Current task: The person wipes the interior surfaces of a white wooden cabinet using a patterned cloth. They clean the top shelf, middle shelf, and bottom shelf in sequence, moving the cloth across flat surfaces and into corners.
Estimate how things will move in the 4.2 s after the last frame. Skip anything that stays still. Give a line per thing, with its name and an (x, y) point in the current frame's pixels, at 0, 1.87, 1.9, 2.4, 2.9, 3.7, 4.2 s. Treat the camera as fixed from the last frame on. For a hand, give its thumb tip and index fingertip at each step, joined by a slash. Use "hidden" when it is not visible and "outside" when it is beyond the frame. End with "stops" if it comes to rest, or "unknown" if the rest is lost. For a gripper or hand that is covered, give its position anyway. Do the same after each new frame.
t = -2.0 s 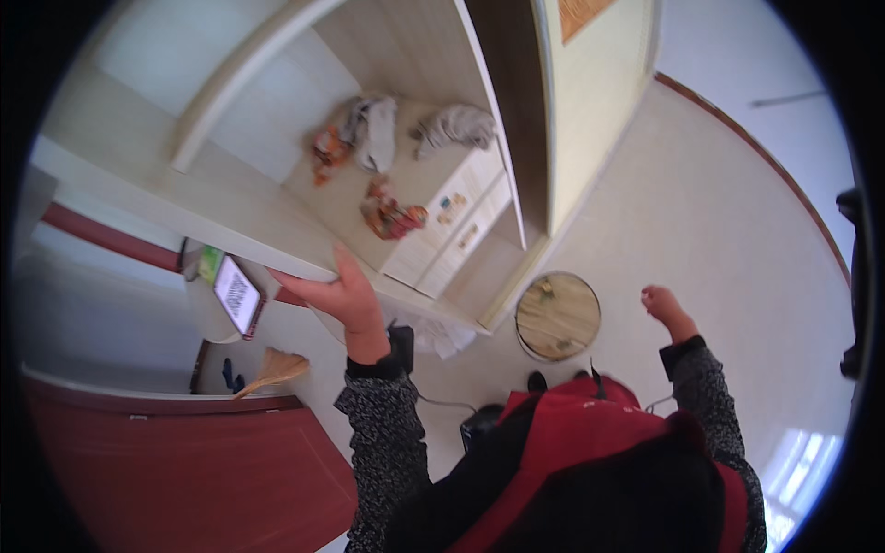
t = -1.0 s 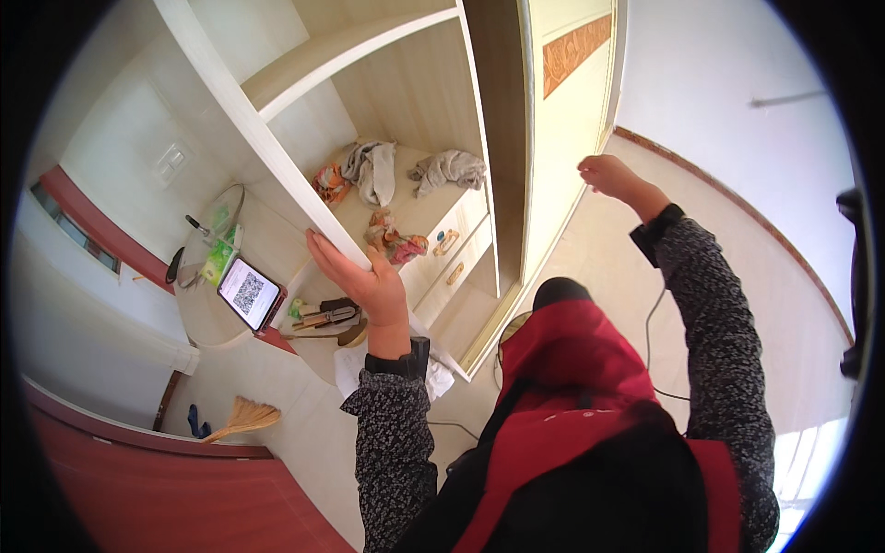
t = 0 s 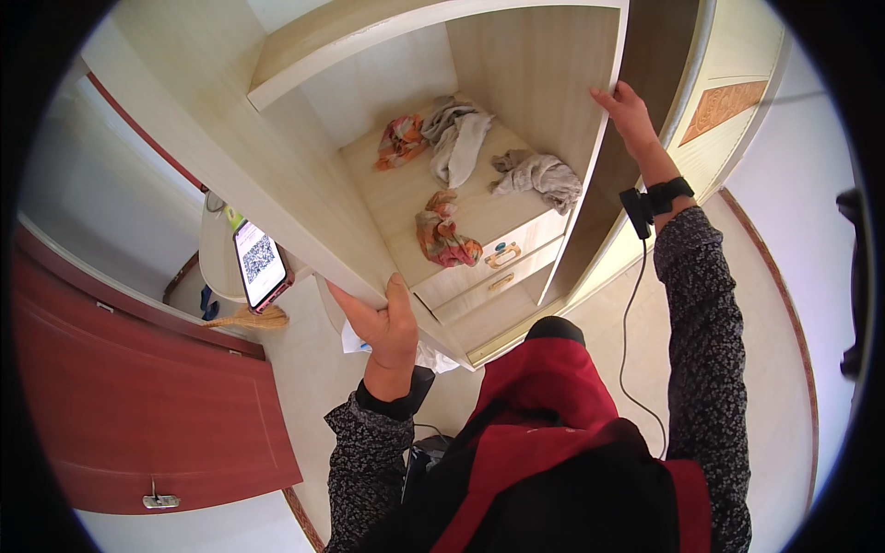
orange, pink and grey patterned cloth: (444, 235) (444, 235) (444, 235) (450, 265) (566, 135) outside outside
left hand: (392, 280)/(324, 259) (444, 383)/(446, 374) (466, 391)/(471, 383) (461, 269)/(441, 249) (494, 155)/(497, 145) (437, 14)/outside (455, 39)/(440, 39)
right hand: (591, 90)/(597, 92) (574, 137)/(582, 136) (574, 139)/(581, 138) (570, 158)/(579, 157) (582, 185)/(573, 188) outside outside/(486, 14)

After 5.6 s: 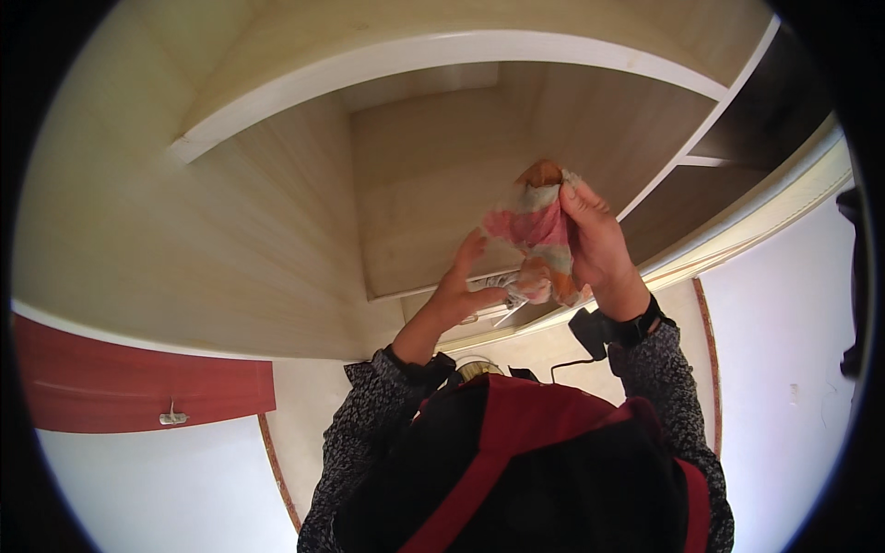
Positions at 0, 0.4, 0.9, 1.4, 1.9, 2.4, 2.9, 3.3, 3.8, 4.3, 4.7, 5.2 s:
orange, pink and grey patterned cloth: (535, 232) (543, 274) (495, 312) (716, 74) (616, 38) (265, 107) (764, 65) hidden (644, 148) (646, 156) (614, 199) (638, 265)
left hand: (498, 290)/(482, 237) (518, 293)/(527, 283) (501, 269)/(516, 274) (409, 315)/(406, 290) (367, 351)/(356, 343) (336, 344)/(317, 332) (324, 346)/(292, 336) (343, 335)/(298, 325) (318, 342)/(301, 324) (317, 337)/(302, 318) (312, 337)/(300, 316) (324, 352)/(287, 336)
right hand: (565, 184)/(539, 171) (566, 203)/(561, 219) (512, 320)/(499, 285) (782, 79)/(776, 72) (504, 113)/(593, 38) (336, 169)/(288, 123) (723, 64)/(751, 35) unknown

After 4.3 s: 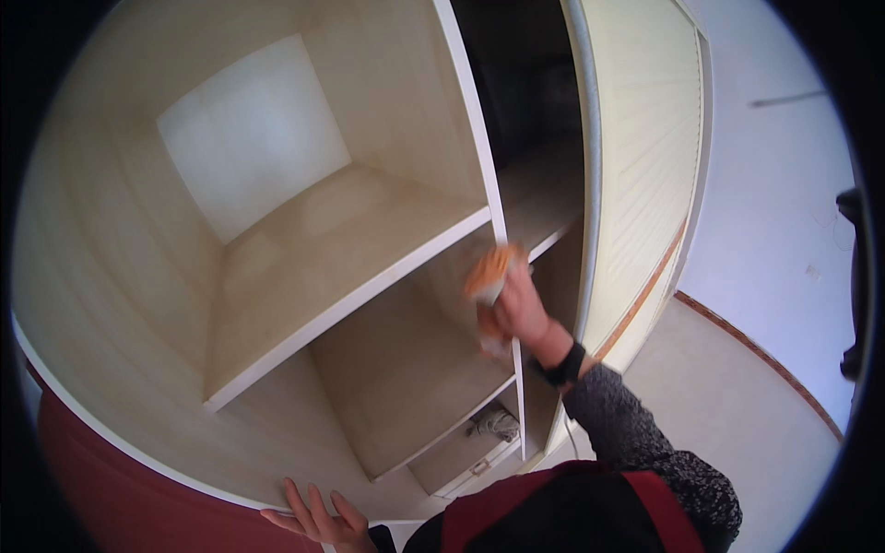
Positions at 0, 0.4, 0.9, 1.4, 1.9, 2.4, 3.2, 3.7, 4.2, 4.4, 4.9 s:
orange, pink and grey patterned cloth: (491, 283) (510, 320) (552, 354) outside (562, 115) outside hidden (229, 111) (401, 189) (392, 193) (437, 215)
left hand: (326, 500)/(310, 487) (323, 501)/(308, 487) (332, 506)/(302, 497) (332, 499)/(326, 494) (331, 496)/(329, 493) (342, 496)/(334, 489) (355, 488)/(347, 479) (358, 493)/(349, 482) (359, 504)/(354, 492) stops
right hand: (494, 295)/(480, 274) (498, 338)/(492, 316) (549, 336)/(548, 319) outside (587, 145)/(576, 113) unknown

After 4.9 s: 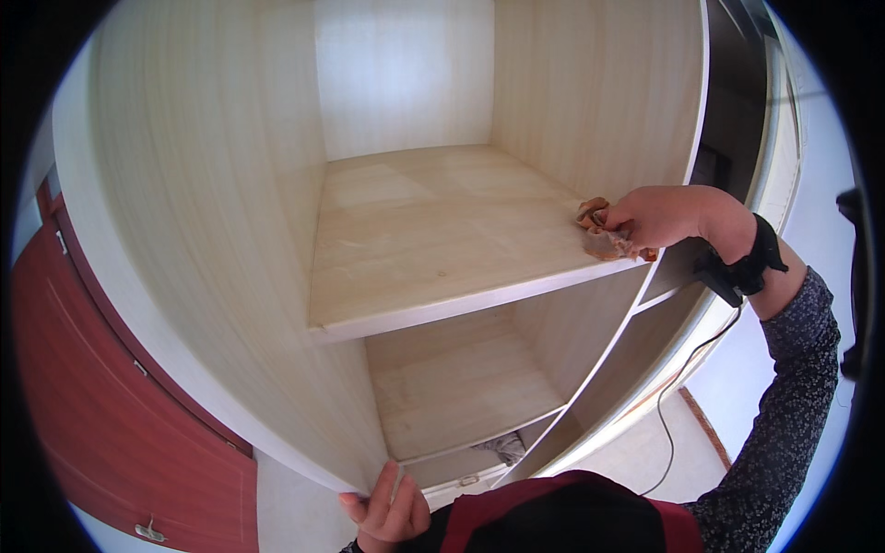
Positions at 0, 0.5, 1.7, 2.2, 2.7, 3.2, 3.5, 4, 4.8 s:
orange, pink and grey patterned cloth: (606, 232) (331, 277) (323, 253) (310, 298) (383, 206) (445, 173) (449, 241) (562, 206) (338, 231)
right hand: (638, 248)/(623, 245) (409, 321)/(382, 321) (355, 290)/(318, 291) (376, 315)/(331, 330) (443, 143)/(389, 141) (499, 30)/(471, 22) (506, 157)/(471, 143) (544, 211)/(550, 219) (337, 236)/(333, 245)

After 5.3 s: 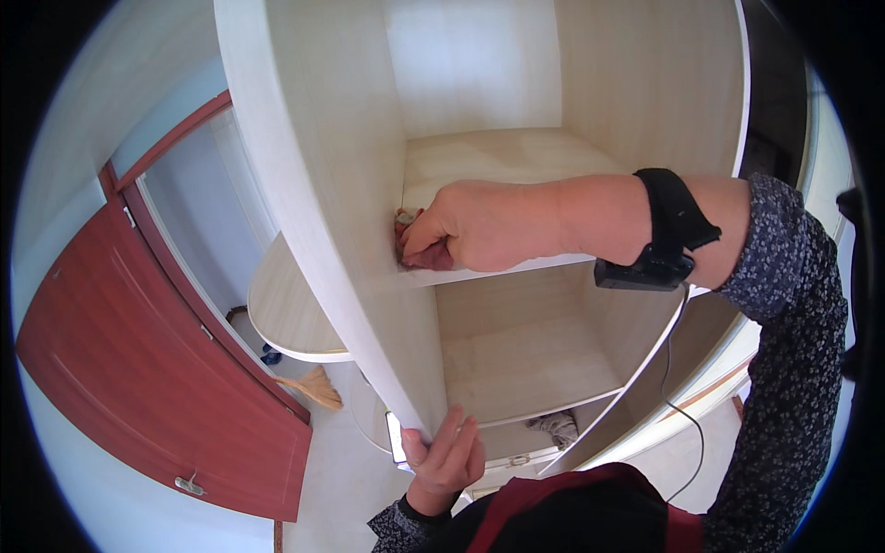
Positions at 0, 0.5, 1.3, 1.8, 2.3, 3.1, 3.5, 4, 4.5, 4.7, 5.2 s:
orange, pink and grey patterned cloth: (419, 243) (465, 223) (691, 227) (638, 346) (533, 358) (567, 214) (559, 46) (631, 147) (691, 230) (668, 217) (602, 182)
left hand: (465, 439)/(468, 425) (460, 435)/(465, 421) (513, 451)/(523, 439) (574, 403)/(579, 381) (490, 358)/(498, 334) (521, 161)/(551, 135) outside (628, 115)/(651, 126) (676, 223)/(701, 227) (649, 202)/(677, 214) (607, 172)/(621, 177)
right hand: (455, 251)/(423, 270) (498, 210)/(461, 221) (702, 251)/(690, 234) (658, 339)/(644, 329) (615, 369)/(609, 332) (697, 282)/(717, 254) (673, 270)/(688, 253) (672, 280)/(685, 260) (676, 283)/(692, 263) (675, 286)/(692, 265) (671, 295)/(692, 271)

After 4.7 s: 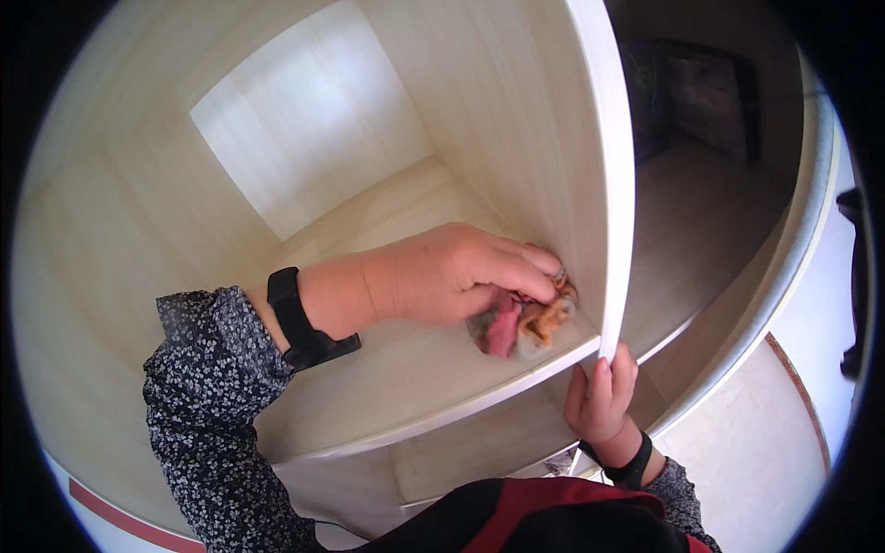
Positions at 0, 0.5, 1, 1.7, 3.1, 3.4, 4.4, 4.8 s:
orange, pink and grey patterned cloth: (523, 318) (460, 247) (429, 208) (415, 216) (413, 167) (315, 220) (380, 269) (417, 225)
left hand: (492, 294)/(542, 303) (466, 226)/(488, 227) (418, 178)/(435, 176) (423, 207)/(434, 210) (418, 188)/(433, 154) (334, 248)/(334, 222) (376, 245)/(395, 239) (389, 189)/(390, 169)
right hand: (590, 366)/(598, 354) (590, 372)/(600, 362) (591, 374)/(599, 362) (576, 404)/(580, 395) (695, 492)/(722, 500) (754, 437)/(792, 432) (678, 349)/(698, 334) (691, 356)/(711, 340)

